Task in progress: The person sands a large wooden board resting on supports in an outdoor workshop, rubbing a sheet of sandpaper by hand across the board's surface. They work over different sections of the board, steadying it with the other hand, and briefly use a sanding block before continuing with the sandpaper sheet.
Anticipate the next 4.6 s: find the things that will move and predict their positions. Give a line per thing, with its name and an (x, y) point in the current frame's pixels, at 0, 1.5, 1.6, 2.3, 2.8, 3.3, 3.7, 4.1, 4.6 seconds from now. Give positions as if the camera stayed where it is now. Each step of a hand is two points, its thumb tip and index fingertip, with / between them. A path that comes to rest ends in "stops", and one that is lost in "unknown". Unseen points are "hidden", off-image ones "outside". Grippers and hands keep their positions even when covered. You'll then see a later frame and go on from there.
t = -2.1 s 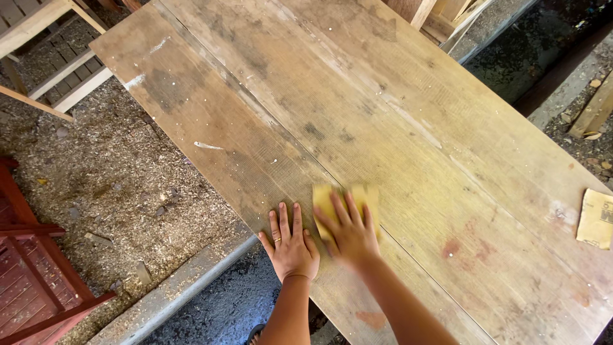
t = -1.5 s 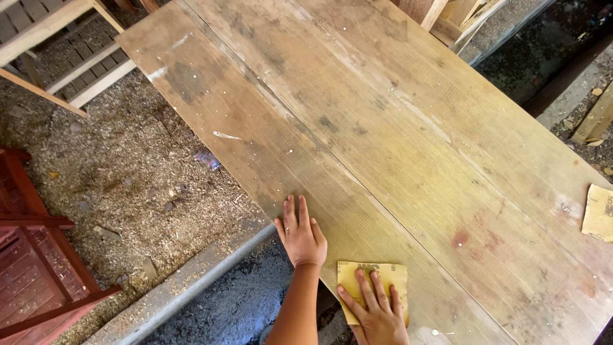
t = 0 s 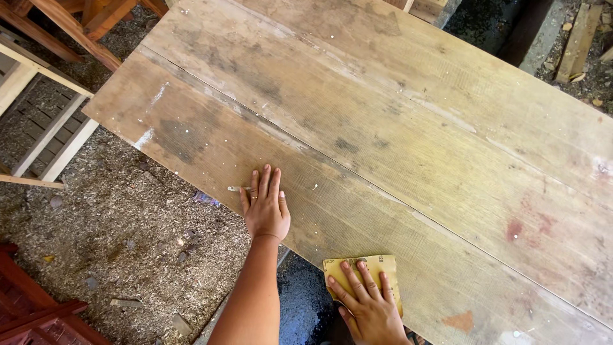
yellow square sandpaper sheet: (363, 284) (323, 206) (325, 209) (334, 196) (327, 185) (327, 202) (358, 248) (368, 291) (263, 262)
left hand: (282, 189)/(277, 165) (278, 191)/(275, 167) (278, 193)/(274, 167) (284, 199)/(279, 171) (291, 209)/(280, 179) (290, 181)/(294, 151) (285, 194)/(296, 168) (281, 201)/(292, 175) (296, 220)/(315, 214)
right hand: (336, 308)/(328, 277) (298, 223)/(294, 196) (298, 226)/(294, 198) (307, 210)/(305, 182) (297, 196)/(300, 165) (298, 214)/(305, 184) (329, 245)/(356, 220) (352, 262)/(388, 266) (235, 235)/(267, 228)

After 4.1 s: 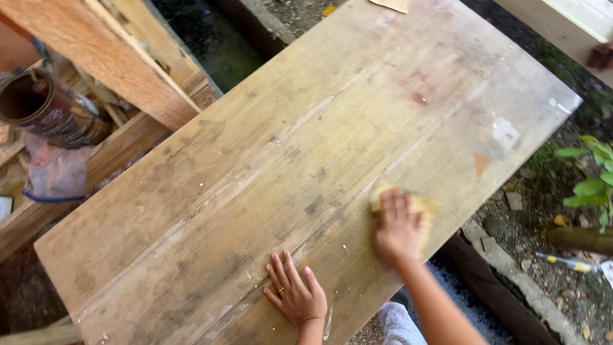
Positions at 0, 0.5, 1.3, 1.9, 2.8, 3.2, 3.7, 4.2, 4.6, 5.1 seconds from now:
yellow square sandpaper sheet: (403, 214) (357, 303) (398, 283) (437, 235) (407, 247) (447, 203) (481, 171) (503, 161) (477, 199) (479, 184)
left hand: (305, 269)/(283, 251) (327, 260)/(326, 240) (368, 237)/(369, 213) (361, 245)/(362, 219) (356, 242)/(356, 218) (393, 222)/(393, 193) (412, 193)/(415, 167) (407, 203)/(410, 175) stops
right hand: (375, 219)/(386, 190) (324, 326)/(327, 291) (382, 278)/(404, 261) (444, 225)/(451, 237) (411, 245)/(426, 252) (452, 199)/(459, 214) (487, 167)/(493, 181) (505, 160)/(512, 175) (463, 195)/(512, 193) (459, 177)/(486, 166)

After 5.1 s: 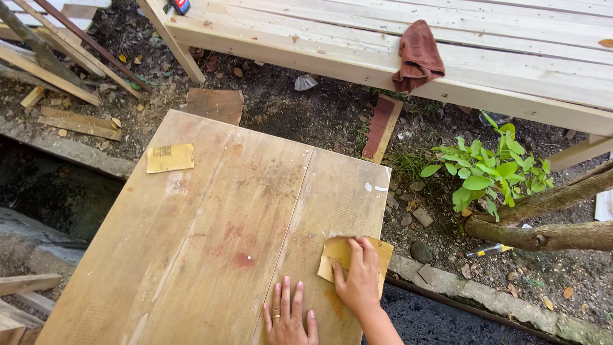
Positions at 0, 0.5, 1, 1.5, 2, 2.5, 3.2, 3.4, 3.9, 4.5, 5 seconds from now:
yellow square sandpaper sheet: (355, 263) (356, 242) (359, 232) (355, 243) (342, 237) (353, 293) (351, 267) (356, 278) (342, 206) (352, 249) (353, 275)
right hand: (336, 264)/(352, 240) (325, 242)/(336, 214) (330, 233)/(339, 205) (325, 244)/(334, 215) (313, 239)/(321, 211) (321, 297)/(328, 263) (321, 270)/(327, 237) (326, 284)/(333, 251) (313, 208)/(322, 182) (323, 251)/(331, 223) (322, 280)/(329, 247)

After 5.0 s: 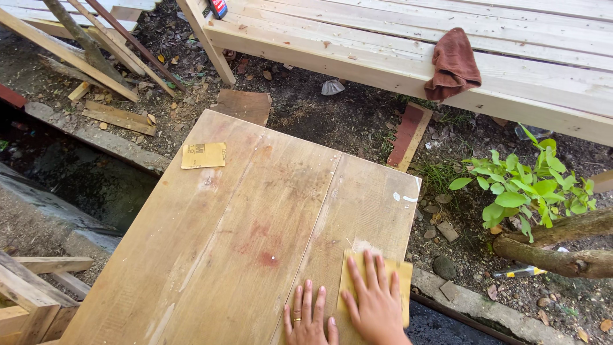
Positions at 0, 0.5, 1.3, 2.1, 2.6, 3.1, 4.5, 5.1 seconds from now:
yellow square sandpaper sheet: (375, 287) (358, 240) (362, 262) (362, 271) outside outside outside outside
left hand: (332, 319)/(320, 283) (332, 319)/(319, 285) (332, 319)/(320, 282) (326, 287)/(312, 260) outside outside outside outside
right hand: (343, 289)/(352, 256) (329, 242)/(337, 214) (331, 264)/(339, 234) (331, 278)/(335, 245) outside outside outside outside

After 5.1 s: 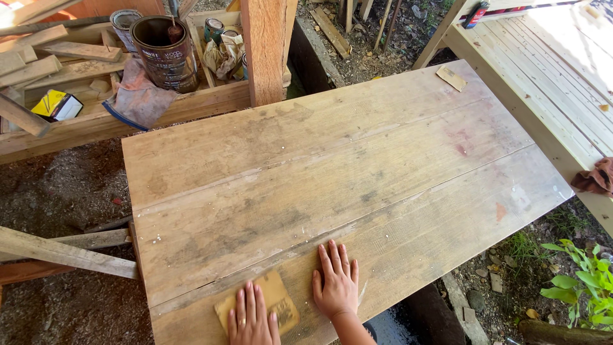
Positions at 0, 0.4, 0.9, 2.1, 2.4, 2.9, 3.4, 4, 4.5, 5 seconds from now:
yellow square sandpaper sheet: (257, 309) (258, 297) (258, 314) (260, 316) (259, 321) (259, 322) (276, 309) (336, 271) (301, 272) (310, 295)
left hand: (274, 307)/(253, 276) (274, 296)/(257, 268) (276, 315)/(257, 284) (285, 310)/(259, 279) (284, 313)/(260, 281) (283, 313)/(259, 281) (298, 298)/(276, 269) (342, 259)/(327, 234) (221, 306)/(183, 300) (228, 309)/(206, 286)
right hand: (316, 271)/(323, 244) (316, 270)/(323, 243) (317, 271)/(324, 244) (318, 270)/(325, 243) (318, 270)/(325, 243) (318, 270)/(325, 243) (325, 266)/(329, 241) (350, 278)/(345, 252) (286, 292)/(270, 265) (286, 314)/(277, 283)

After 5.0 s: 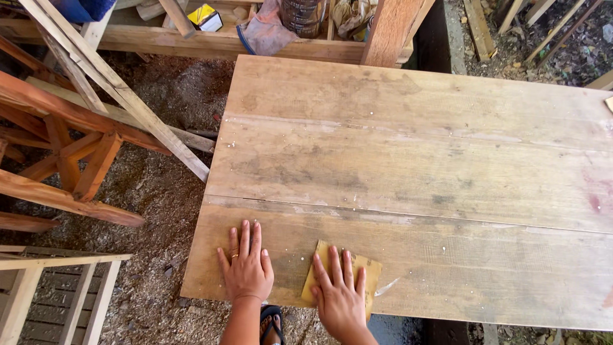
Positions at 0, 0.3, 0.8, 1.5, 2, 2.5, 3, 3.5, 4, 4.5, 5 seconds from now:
yellow square sandpaper sheet: (342, 279) (330, 221) (320, 231) (331, 249) (340, 249) (328, 221) (337, 252) (347, 294) (317, 238) (355, 246) (477, 286)
left hand: (264, 250)/(256, 220) (266, 252)/(257, 223) (265, 257)/(256, 228) (266, 263)/(258, 233) (269, 262)/(260, 232) (270, 259)/(260, 230) (269, 256)/(261, 226) (269, 256)/(260, 226) (264, 258)/(258, 229) (261, 260)/(256, 232) (257, 259)/(252, 231)
right hand: (312, 283)/(316, 251) (304, 223)/(310, 197) (294, 238)/(298, 210) (306, 256)/(310, 226) (314, 255)/(320, 227) (302, 228)/(310, 202) (311, 262)/(316, 232) (319, 309)/(318, 276) (296, 251)/(294, 222) (333, 247)/(336, 217) (446, 274)/(458, 244)

